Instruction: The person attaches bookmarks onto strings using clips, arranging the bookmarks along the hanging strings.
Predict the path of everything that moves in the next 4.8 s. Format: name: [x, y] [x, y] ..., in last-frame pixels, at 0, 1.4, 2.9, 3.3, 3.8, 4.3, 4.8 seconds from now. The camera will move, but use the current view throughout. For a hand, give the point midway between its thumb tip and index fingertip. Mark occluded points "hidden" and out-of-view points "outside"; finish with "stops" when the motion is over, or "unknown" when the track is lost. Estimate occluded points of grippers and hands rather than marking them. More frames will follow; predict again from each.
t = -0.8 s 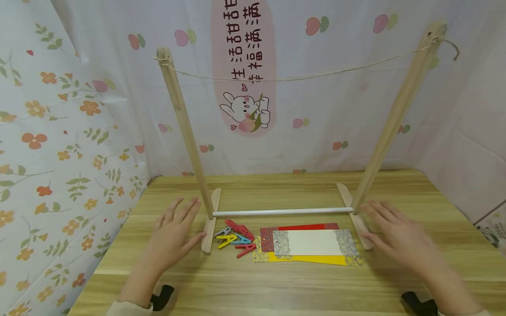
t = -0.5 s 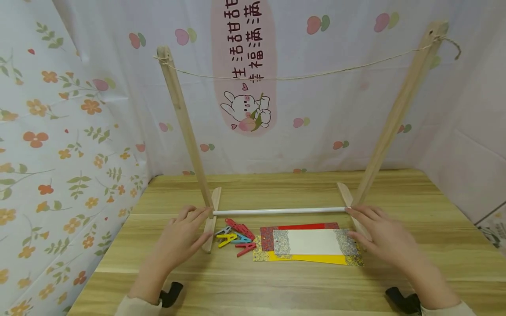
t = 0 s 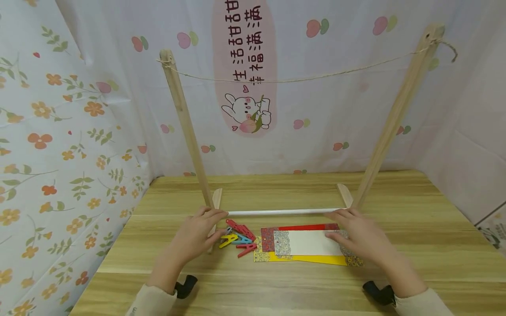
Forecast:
cream bookmark with patterned ends: [313, 243] [311, 243] [319, 247] [319, 247] [319, 243] [320, 239] [320, 228]
red plastic clip: [247, 233] [247, 233] [252, 232] [254, 226] [253, 214] [257, 212] [259, 206]
left hand: [230, 223] [248, 227] [251, 230] [255, 228] [256, 214] [259, 209] [264, 204]
right hand: [329, 225] [304, 244] [316, 239] [316, 237] [316, 232] [317, 226] [321, 216]

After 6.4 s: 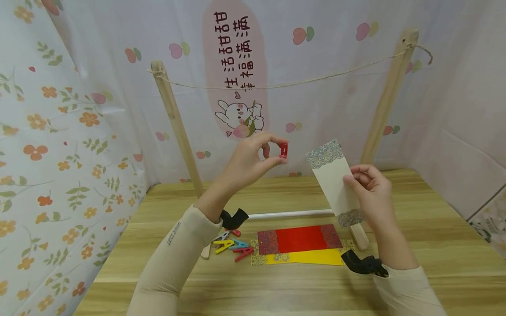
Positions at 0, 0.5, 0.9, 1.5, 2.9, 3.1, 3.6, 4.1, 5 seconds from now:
cream bookmark with patterned ends: [336, 183] [357, 161] [369, 146] [371, 134] [376, 113] stops
red plastic clip: [284, 150] [297, 132] [308, 115] [321, 78] [376, 41] [379, 43] [378, 46] [378, 50] [381, 55]
left hand: [291, 152] [305, 133] [317, 115] [331, 74] [384, 31] [387, 31] [387, 33] [387, 35] [389, 41]
right hand: [350, 174] [373, 151] [387, 134] [391, 123] [397, 105] [397, 105] [397, 104] stops

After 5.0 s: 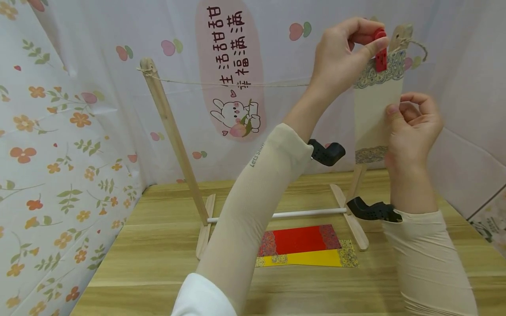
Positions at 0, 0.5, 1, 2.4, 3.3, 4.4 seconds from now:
left hand: [389, 37] [391, 41] [386, 35] [306, 146] [240, 203] [237, 249]
right hand: [397, 99] [392, 104] [393, 114] [371, 160] [312, 194] [292, 230]

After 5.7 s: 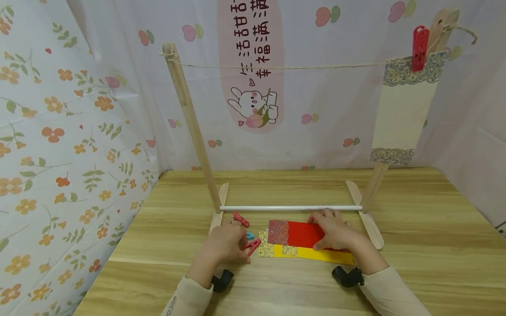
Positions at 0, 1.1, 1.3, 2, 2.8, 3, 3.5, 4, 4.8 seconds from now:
red plastic clip: [251, 246] [253, 238] [254, 239] [258, 233] [260, 228] [261, 226] [265, 217] [270, 196] [274, 155]
red bookmark with patterned ends: [308, 234] [308, 233] [308, 232] [307, 232] [309, 227] [310, 224] [316, 213] [320, 208] [331, 180]
left hand: [249, 257] [252, 244] [257, 242] [262, 231] [265, 225] [267, 225] [271, 219] [277, 196] [282, 154]
right hand: [313, 238] [313, 232] [312, 232] [311, 229] [316, 221] [317, 219] [326, 211] [332, 206] [347, 181]

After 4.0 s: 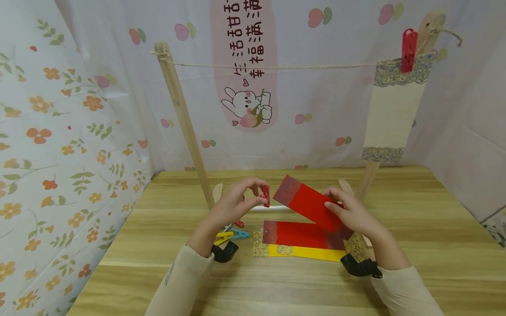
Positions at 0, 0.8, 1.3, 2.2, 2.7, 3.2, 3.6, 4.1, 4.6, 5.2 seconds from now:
red plastic clip: [266, 196] [272, 154] [284, 127] [331, 82] [346, 56] [363, 49] [366, 52] [363, 55] [363, 58] [369, 65]
red bookmark with patterned ends: [314, 206] [325, 179] [345, 155] [358, 129] [359, 123] [358, 120] [358, 118] [359, 120] [359, 122] [361, 123]
left hand: [272, 195] [277, 154] [291, 128] [337, 81] [354, 54] [372, 45] [374, 49] [372, 46] [373, 47] [382, 52]
right hand: [325, 204] [340, 179] [360, 158] [373, 133] [371, 127] stops

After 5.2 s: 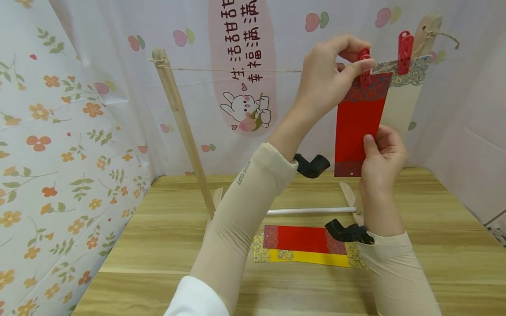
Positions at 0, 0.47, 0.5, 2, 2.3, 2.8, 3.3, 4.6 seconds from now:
left hand: [377, 55] [377, 60] [377, 60] [350, 111] [318, 139] [266, 171] [237, 191] [233, 223]
right hand: [370, 127] [370, 129] [370, 129] [373, 158] [357, 164] [324, 178] [307, 196] [296, 233]

